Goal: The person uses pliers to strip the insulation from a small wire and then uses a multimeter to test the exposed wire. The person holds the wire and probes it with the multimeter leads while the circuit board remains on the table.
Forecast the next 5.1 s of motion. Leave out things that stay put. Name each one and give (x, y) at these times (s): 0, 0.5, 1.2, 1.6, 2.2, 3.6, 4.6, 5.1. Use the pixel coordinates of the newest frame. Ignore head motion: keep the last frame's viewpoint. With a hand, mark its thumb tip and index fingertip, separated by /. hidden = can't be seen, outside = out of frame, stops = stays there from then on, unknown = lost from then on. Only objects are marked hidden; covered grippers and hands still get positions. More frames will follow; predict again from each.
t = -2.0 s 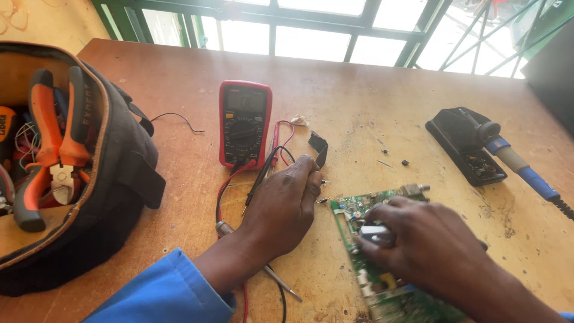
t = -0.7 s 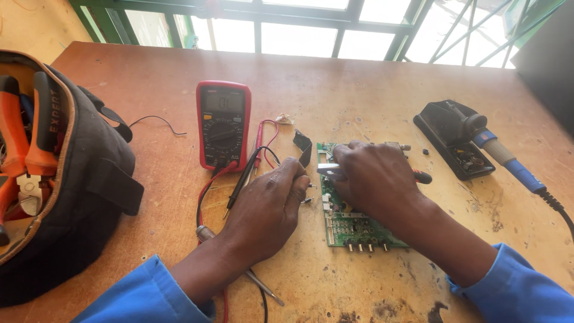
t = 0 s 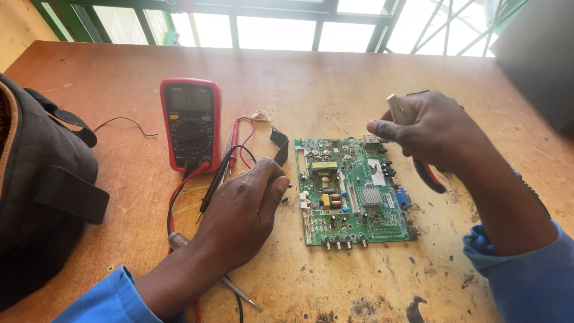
orange-handled combination pliers: (413, 139) (372, 129) (342, 176) (330, 194) (335, 196) (352, 201) (351, 212) (351, 207)
small black component with wire leads: (291, 186) (284, 180) (270, 165) (274, 164) (281, 166) (288, 175) (287, 184) (278, 179)
left hand: (283, 180)/(275, 191) (278, 178)/(268, 188) (263, 166)/(262, 165) (268, 163)/(263, 161) (276, 170)/(277, 165) (282, 178)/(285, 179) (283, 183)/(281, 190) (275, 176)/(273, 180)
right hand: (370, 127)/(386, 141) (349, 122)/(350, 117) (339, 194)/(354, 221) (339, 207)/(317, 222) (335, 209)/(336, 241) (345, 219)/(375, 243) (342, 231)/(370, 259) (349, 224)/(337, 242)

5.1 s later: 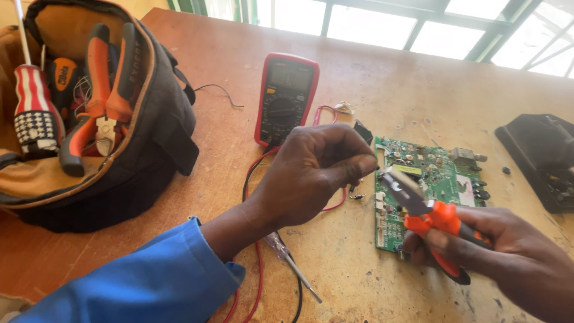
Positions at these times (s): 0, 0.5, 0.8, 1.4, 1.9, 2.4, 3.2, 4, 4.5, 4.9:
orange-handled combination pliers: (431, 217) (426, 220) (423, 220) (422, 217) (420, 219) (432, 207) (432, 212) (432, 208) stops
small black component with wire leads: (378, 168) (376, 169) (373, 169) (379, 162) (380, 153) (373, 147) (383, 169) (381, 167) (383, 169) (382, 172)
left hand: (375, 163)/(370, 168) (374, 165)/(370, 169) (372, 166)/(366, 168) (371, 160)/(378, 158) (375, 161)/(393, 157) (365, 151)/(375, 169) (382, 170)/(371, 184) (378, 170)/(367, 185) (381, 172)/(369, 188) (380, 174)/(373, 189)
right hand: (427, 235)/(406, 249) (426, 238)/(407, 256) (417, 239)/(415, 268) (418, 232)/(413, 266) (419, 235)/(398, 255) (433, 230)/(402, 225) (416, 232)/(428, 253) (418, 228)/(412, 221) (413, 223)/(432, 231) (415, 216)/(443, 229)

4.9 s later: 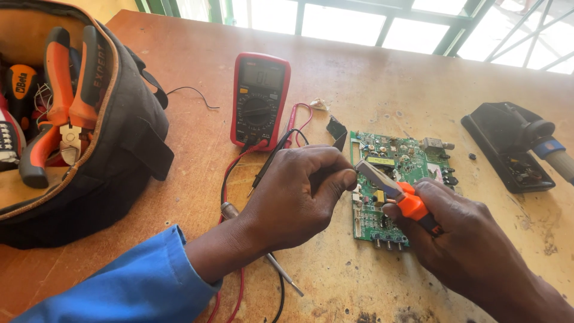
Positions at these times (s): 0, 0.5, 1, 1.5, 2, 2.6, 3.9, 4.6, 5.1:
orange-handled combination pliers: (405, 200) (407, 191) (404, 195) (402, 200) (405, 187) (406, 193) stops
right hand: (392, 212)/(419, 223) (394, 209)/(397, 206) (391, 210)/(414, 225) (385, 214)/(417, 230) (393, 203)/(393, 207) (389, 203)/(417, 215) (398, 211)/(398, 212) (395, 215)/(400, 214) (398, 214)/(405, 218)

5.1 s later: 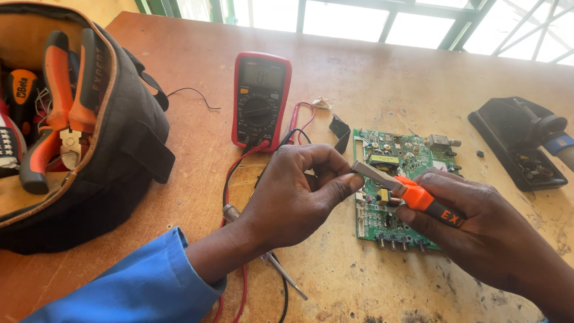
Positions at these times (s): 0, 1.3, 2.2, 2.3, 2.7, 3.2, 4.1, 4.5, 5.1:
orange-handled combination pliers: (412, 195) (413, 188) (413, 191) (414, 191) (410, 197) (411, 198) (431, 184) (429, 187) (417, 202)
left hand: (360, 179)/(351, 189) (361, 177)/(364, 191) (349, 172)/(355, 190) (352, 171)/(346, 188) (356, 180)/(353, 171) (356, 183)/(355, 168) (347, 195)/(342, 189) (343, 197)/(339, 198) (343, 167)/(343, 171)
right hand: (401, 216)/(408, 220) (406, 211)/(399, 203) (403, 206)/(412, 214) (403, 208)/(406, 207) (400, 211)/(426, 229) (406, 215)/(407, 227) (424, 201)/(425, 205) (423, 207)/(421, 194) (418, 217)/(396, 217)

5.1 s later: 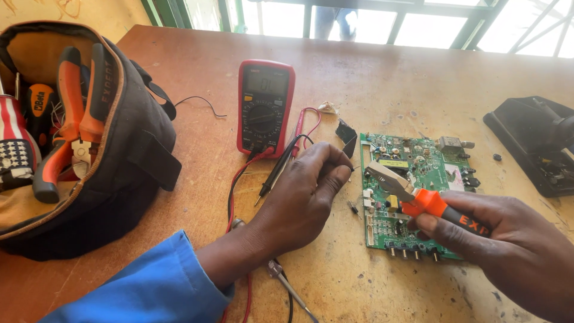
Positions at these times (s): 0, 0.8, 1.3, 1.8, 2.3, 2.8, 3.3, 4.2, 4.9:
small black component with wire leads: (353, 170) (358, 167) (361, 169) (361, 174) (358, 171) (360, 174) (359, 176) (363, 178) (363, 177)
left hand: (346, 168)/(347, 173) (350, 167)/(352, 172) (356, 171)/(356, 175) (360, 178)/(354, 191) (361, 177)/(352, 189) (365, 180)/(351, 191) (368, 184)/(362, 195) stops
right hand: (423, 218)/(402, 219) (419, 219)/(389, 219) (417, 224)/(403, 243) (404, 229)/(427, 242) (408, 226)/(423, 238) (407, 224)/(403, 232) (411, 224)/(404, 230) (406, 230)/(425, 242) (408, 221)/(421, 241)

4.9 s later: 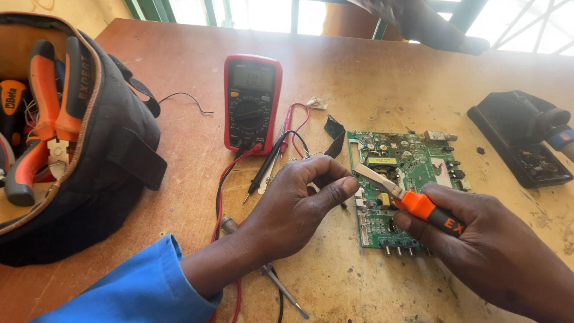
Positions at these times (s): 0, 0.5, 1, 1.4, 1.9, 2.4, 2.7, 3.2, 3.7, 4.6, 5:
orange-handled combination pliers: (413, 203) (418, 193) (412, 202) (414, 205) (416, 205) (415, 206) (428, 199) (427, 214) (430, 216) (423, 217) (419, 219)
small black component with wire leads: (353, 176) (353, 179) (352, 179) (353, 179) (356, 175) (354, 178) (352, 181) (355, 192) (359, 195) (357, 188) (355, 186)
left hand: (356, 181)/(352, 192) (354, 185)/(349, 196) (354, 185)/(348, 198) (355, 185)/(347, 198) (357, 183)/(354, 195) (355, 188)/(346, 198) (350, 182)/(341, 193) (354, 191)/(342, 191) (361, 200)/(345, 199) (355, 188)/(345, 191) (352, 182)/(339, 187)
right hand: (398, 219)/(411, 238) (411, 212)/(396, 215) (407, 219)/(398, 230) (405, 221)/(412, 242) (400, 225)/(407, 237) (402, 224)/(412, 240) (422, 217)/(410, 225) (429, 231)/(407, 229) (428, 231)/(411, 235) (420, 233)/(419, 248) (400, 248)/(428, 256)

